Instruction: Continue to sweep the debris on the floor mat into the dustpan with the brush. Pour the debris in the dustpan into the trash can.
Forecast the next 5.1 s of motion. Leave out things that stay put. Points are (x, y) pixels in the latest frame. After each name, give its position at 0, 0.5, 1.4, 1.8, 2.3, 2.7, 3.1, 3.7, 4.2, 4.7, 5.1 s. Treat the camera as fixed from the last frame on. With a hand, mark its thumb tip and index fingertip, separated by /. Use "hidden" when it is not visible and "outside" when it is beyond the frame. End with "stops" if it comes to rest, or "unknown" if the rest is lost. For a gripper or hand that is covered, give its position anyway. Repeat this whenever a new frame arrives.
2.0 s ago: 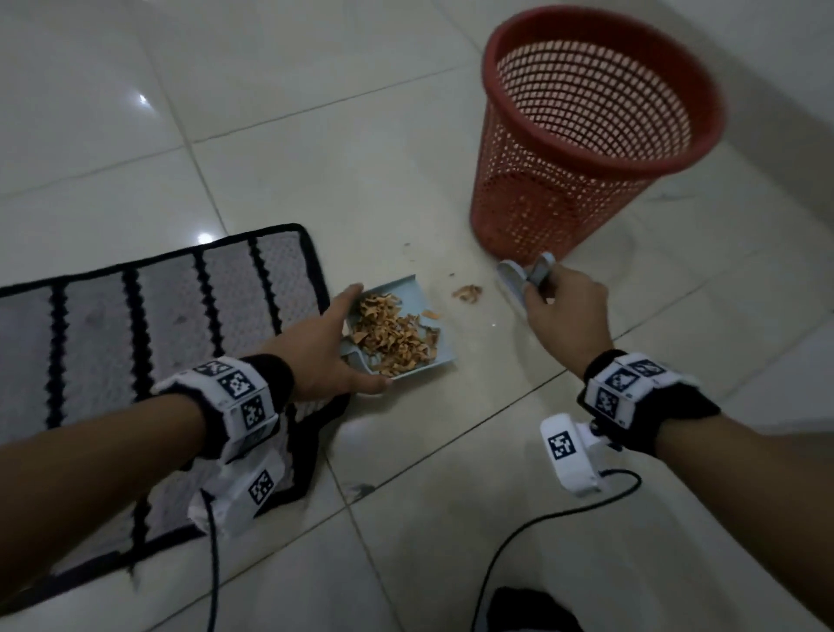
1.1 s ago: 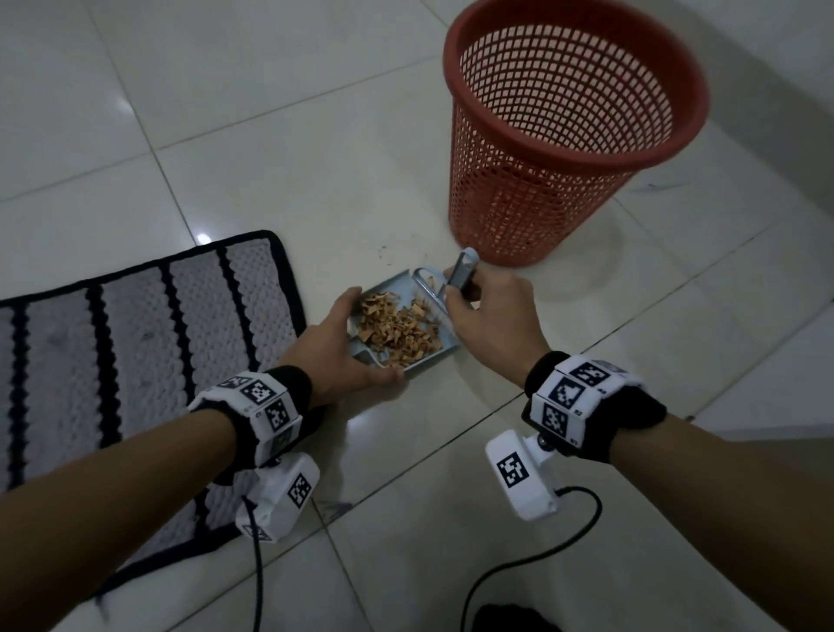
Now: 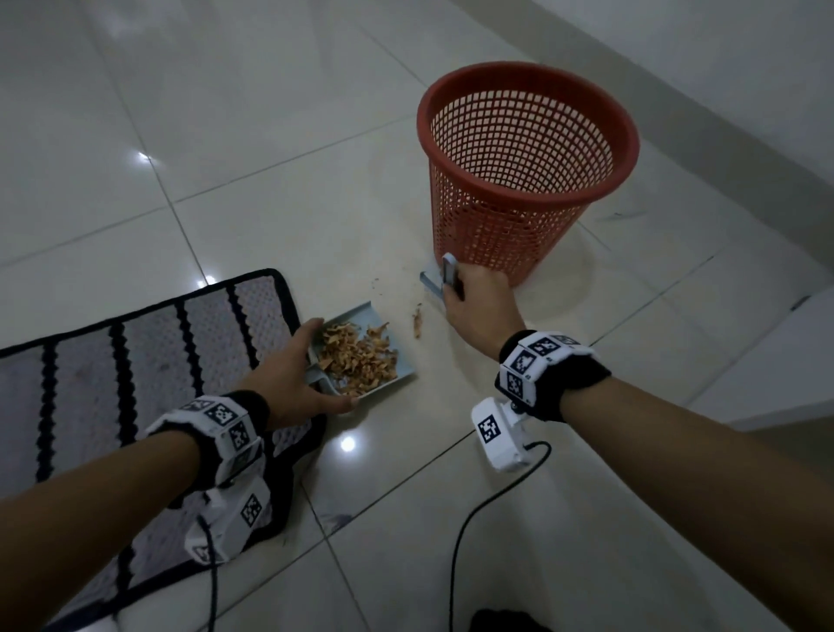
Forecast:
light blue dustpan: (364, 352) (372, 359) (325, 218) (428, 72) (511, 55) (532, 80) (509, 58) (479, 33) (514, 66) (472, 48) (371, 73)
small blue hand brush: (440, 280) (399, 310) (378, 173) (510, 22) (559, 59) (543, 98) (538, 109) (590, 66) (587, 62) (541, 61) (414, 62)
pile of brown debris: (356, 357) (364, 364) (314, 224) (412, 80) (496, 90) (520, 128) hidden hidden hidden hidden hidden
left hand: (357, 404)/(323, 321) (371, 407)/(330, 329) (329, 280)/(270, 182) (418, 143)/(366, 13) (465, 91)/outside (494, 102)/(550, 3) (465, 81)/outside (444, 72)/outside (478, 100)/outside (457, 95)/outside (350, 34)/(353, 52)
right hand: (446, 282)/(449, 294) (407, 312)/(410, 323) (382, 138)/(387, 150) outside (588, 70)/(579, 47) (580, 104)/(553, 83) (574, 115)/(544, 93) (610, 44)/(604, 45) (613, 44)/(607, 43) (571, 38)/(567, 42) (419, 68)/(418, 24)

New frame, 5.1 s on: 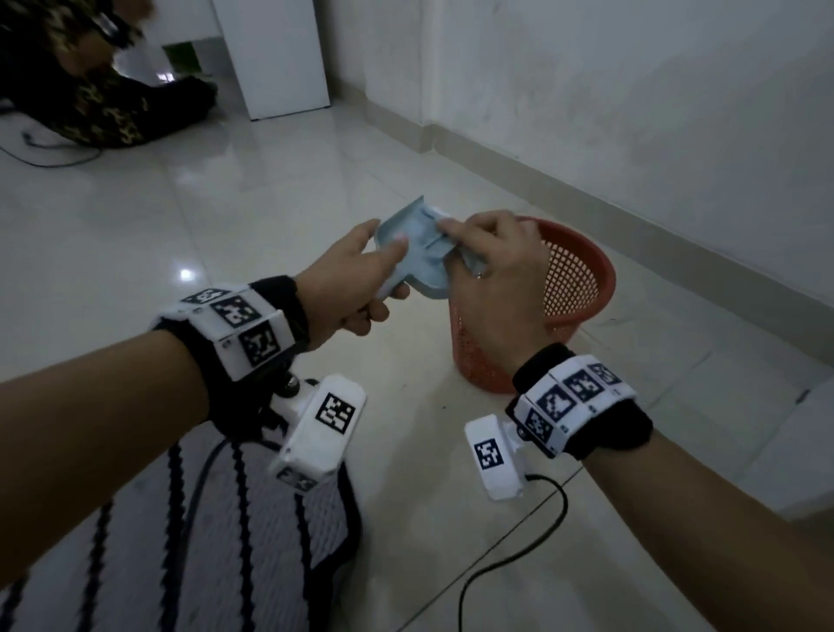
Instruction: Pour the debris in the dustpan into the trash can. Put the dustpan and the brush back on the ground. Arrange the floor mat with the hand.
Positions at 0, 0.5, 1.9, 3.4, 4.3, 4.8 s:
light blue dustpan: (412, 248) (401, 382) (598, 451) hidden hidden hidden
small blue hand brush: (443, 242) (383, 388) (587, 456) hidden hidden hidden
gray floor mat with black stripes: (163, 554) (163, 554) (163, 554) (12, 589) outside outside
left hand: (401, 230)/(399, 233) (374, 394)/(382, 372) (509, 501)/(485, 460) outside/(155, 578) (140, 551)/(107, 495) (136, 543)/(103, 490)
right hand: (446, 247)/(444, 221) (384, 434)/(367, 417) (594, 489)/(597, 491) (242, 626)/(247, 522) (188, 520)/(186, 449) (183, 514)/(179, 445)

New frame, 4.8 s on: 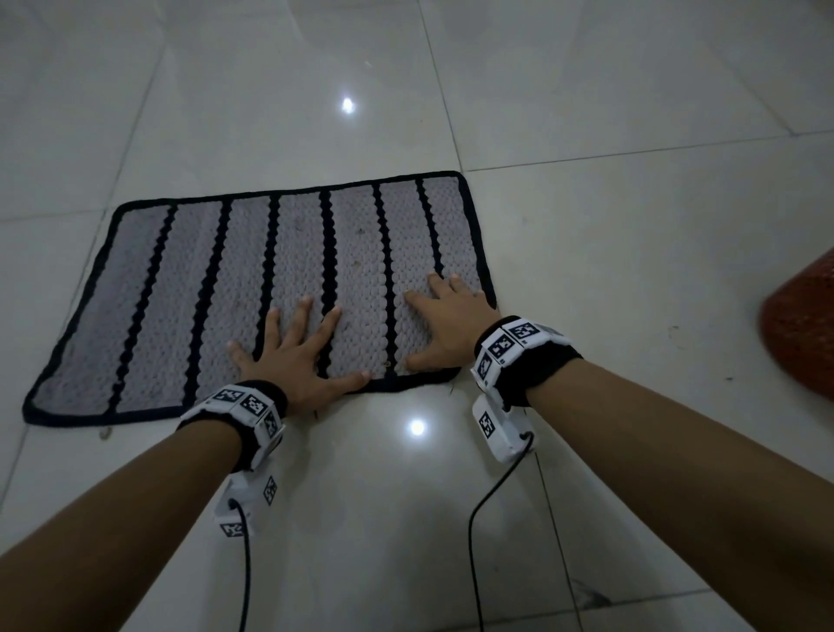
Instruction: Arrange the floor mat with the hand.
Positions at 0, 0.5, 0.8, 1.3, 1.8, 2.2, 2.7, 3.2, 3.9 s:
left hand: (370, 377)/(340, 309) (396, 362)/(332, 302) (400, 366)/(331, 305) (402, 367)/(332, 306) (406, 372)/(336, 307) (406, 372)/(337, 308) (406, 372)/(337, 307) (406, 373)/(337, 308) (412, 396)/(365, 337)
right hand: (406, 365)/(407, 291) (405, 358)/(409, 297) (459, 379)/(466, 327) (442, 354)/(453, 308) (457, 373)/(461, 323) (484, 396)/(493, 341) (474, 423)/(487, 357) (491, 419)/(488, 362) (562, 480)/(543, 437)

